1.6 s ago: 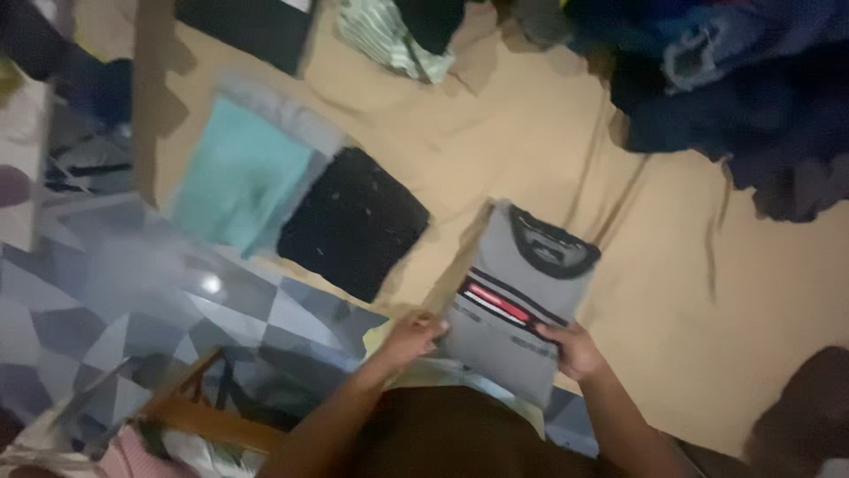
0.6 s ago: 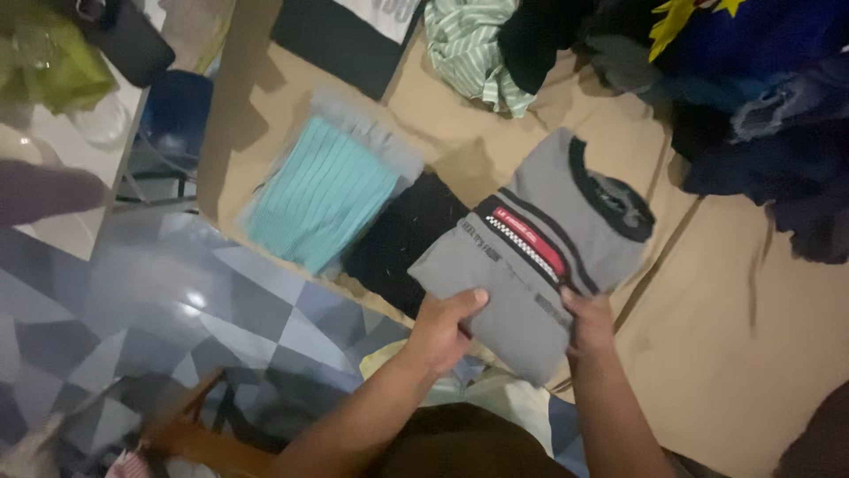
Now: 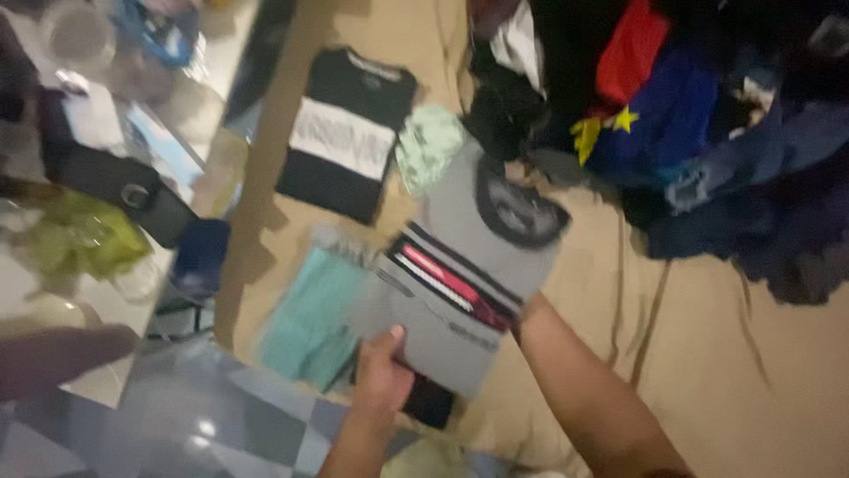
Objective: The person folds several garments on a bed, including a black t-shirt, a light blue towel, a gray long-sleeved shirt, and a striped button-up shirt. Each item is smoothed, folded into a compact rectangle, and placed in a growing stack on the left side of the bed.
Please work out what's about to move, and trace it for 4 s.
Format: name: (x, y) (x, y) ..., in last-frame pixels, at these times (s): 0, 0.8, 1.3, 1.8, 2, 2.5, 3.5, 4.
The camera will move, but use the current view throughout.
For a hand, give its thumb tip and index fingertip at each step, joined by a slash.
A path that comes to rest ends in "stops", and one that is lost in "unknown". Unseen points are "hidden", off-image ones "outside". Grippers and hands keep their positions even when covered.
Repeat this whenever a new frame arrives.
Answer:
gray shirt with black collar and red stripe: (454, 272) (351, 117) (373, 139) stops
green and white striped button-up shirt: (427, 143) (427, 143) (538, 276) outside outside outside outside outside
left hand: (397, 325)/(399, 298) (324, 174)/(294, 177) (522, 334)/(533, 309) outside/(657, 468) outside outside (588, 472)/(586, 464) outside
right hand: (494, 203)/(465, 200) (527, 394)/(533, 358) (539, 380)/(552, 343) outside/(694, 444) outside outside outside outside

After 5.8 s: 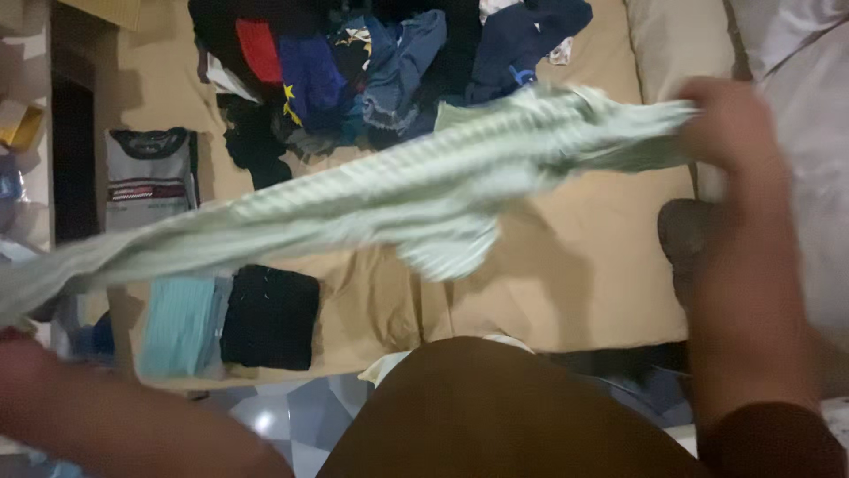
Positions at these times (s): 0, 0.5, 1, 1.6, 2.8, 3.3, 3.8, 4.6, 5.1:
green and white striped button-up shirt: (424, 186) (496, 184) (444, 225) (442, 215) hidden (542, 123) (456, 215) (443, 229) (440, 236)
left hand: outside (45, 258)/(32, 249) (263, 349)/(266, 355) (403, 270)/(406, 261) unknown

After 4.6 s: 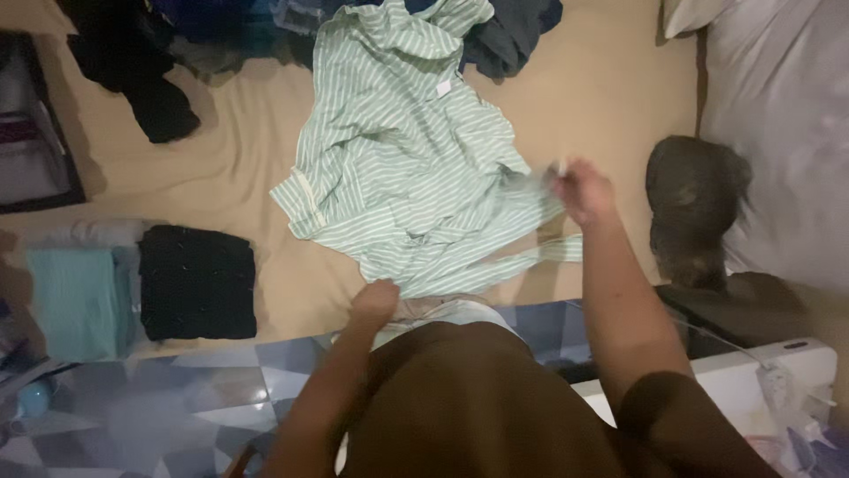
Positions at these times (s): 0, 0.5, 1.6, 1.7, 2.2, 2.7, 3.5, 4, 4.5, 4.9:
green and white striped button-up shirt: (418, 173) (414, 178) (442, 181) (430, 184) (413, 204) (386, 186) (406, 206) (385, 202) (402, 213) (410, 210)
left hand: (390, 296)/(393, 294) (374, 285)/(361, 283) (340, 264)/(352, 258) (325, 286)/(336, 280) (325, 256)/(325, 249) (300, 199)/(279, 181) (300, 258)/(306, 250) (300, 207)/(293, 203) stops
right hand: (572, 164)/(570, 163) (537, 218)/(544, 213) (610, 219)/(603, 217) (584, 233)/(583, 238) (534, 209)/(547, 194) (413, 85)/(421, 48) (530, 186)/(530, 181) (426, 56)/(416, 66) (417, 92)/(419, 98) (495, 97)/(494, 103)

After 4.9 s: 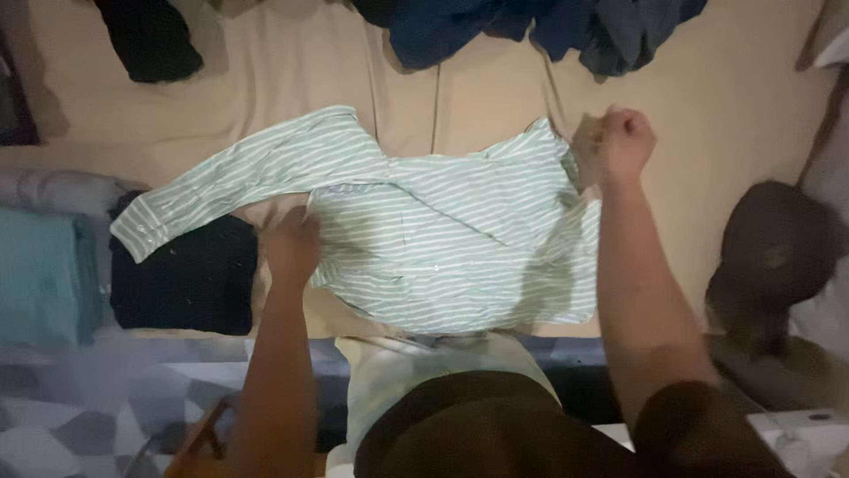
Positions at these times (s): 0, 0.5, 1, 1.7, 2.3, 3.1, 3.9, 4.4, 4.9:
green and white striped button-up shirt: (451, 239) (460, 236) (475, 232) (466, 233) (470, 221) (477, 215) (469, 217) (435, 225) (445, 223)
left hand: (319, 217)/(309, 208) (333, 165)/(329, 117) (328, 69)/(312, 41) (331, 151)/(307, 140) (404, 158)/(402, 155) (407, 126)/(411, 117) (363, 214)/(358, 201) (294, 267)/(282, 236) (280, 267)/(282, 260)
right hand: (596, 114)/(591, 120) (560, 123)/(562, 134) (569, 122)/(575, 139) (577, 119)/(583, 129) (586, 126)/(597, 129) (595, 111)/(607, 98) (531, 172)/(558, 139) (439, 277)/(442, 256) (371, 335)/(370, 302)

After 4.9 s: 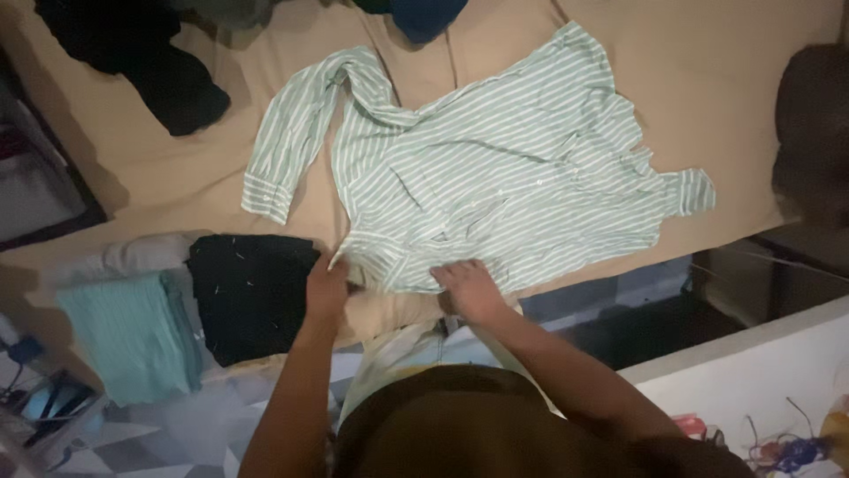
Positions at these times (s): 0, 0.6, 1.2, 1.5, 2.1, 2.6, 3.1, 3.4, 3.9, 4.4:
green and white striped button-up shirt: (484, 179) (482, 203) (491, 194) (490, 194) (508, 196) (515, 200) (513, 196) (527, 198) (501, 194) (494, 196)
left hand: (347, 263)/(346, 258) (405, 288)/(406, 260) (393, 273)/(392, 267) (396, 274)/(398, 261) (414, 227)/(401, 226) (407, 147)/(403, 144) (434, 181)/(432, 172) (449, 148)/(446, 123) (379, 232)/(371, 203) (352, 221)/(330, 210)
right hand: (445, 302)/(435, 272) (536, 196)/(533, 195) (624, 155)/(619, 163) (615, 169)/(622, 178) (456, 178)/(451, 155) (441, 184)/(437, 142) (562, 92)/(579, 61) (517, 131)/(526, 96) (557, 133)/(586, 89) (414, 255)/(408, 245)

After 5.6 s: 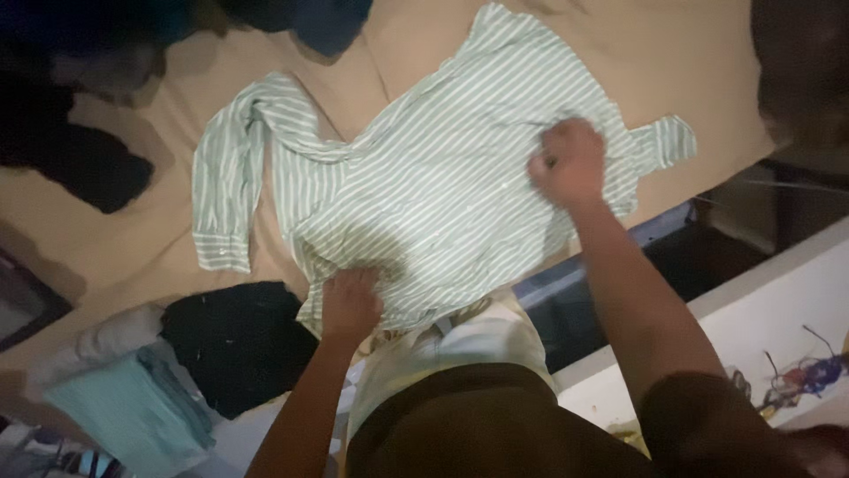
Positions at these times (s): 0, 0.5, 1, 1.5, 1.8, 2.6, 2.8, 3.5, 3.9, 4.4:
green and white striped button-up shirt: (451, 186) (454, 179) (460, 175) (461, 171) (441, 158) (451, 182) (457, 179) (440, 183) (433, 190) (424, 184)
left hand: (376, 298)/(375, 275) (411, 292)/(396, 264) (407, 294)/(392, 278) (441, 324)/(434, 313) (429, 308)/(431, 291) (430, 322)/(431, 318) (423, 320)/(425, 311) (405, 337)/(402, 326) (370, 310)/(370, 301) (359, 275)/(347, 263)
right hand: (535, 161)/(541, 143) (519, 209)/(525, 167) (611, 178)/(640, 163) (626, 177)/(627, 170) (589, 182)/(606, 162) (662, 293)/(668, 292) (595, 257)/(612, 237) (604, 209)/(617, 205) (513, 197)/(519, 189) (470, 218)/(470, 199)

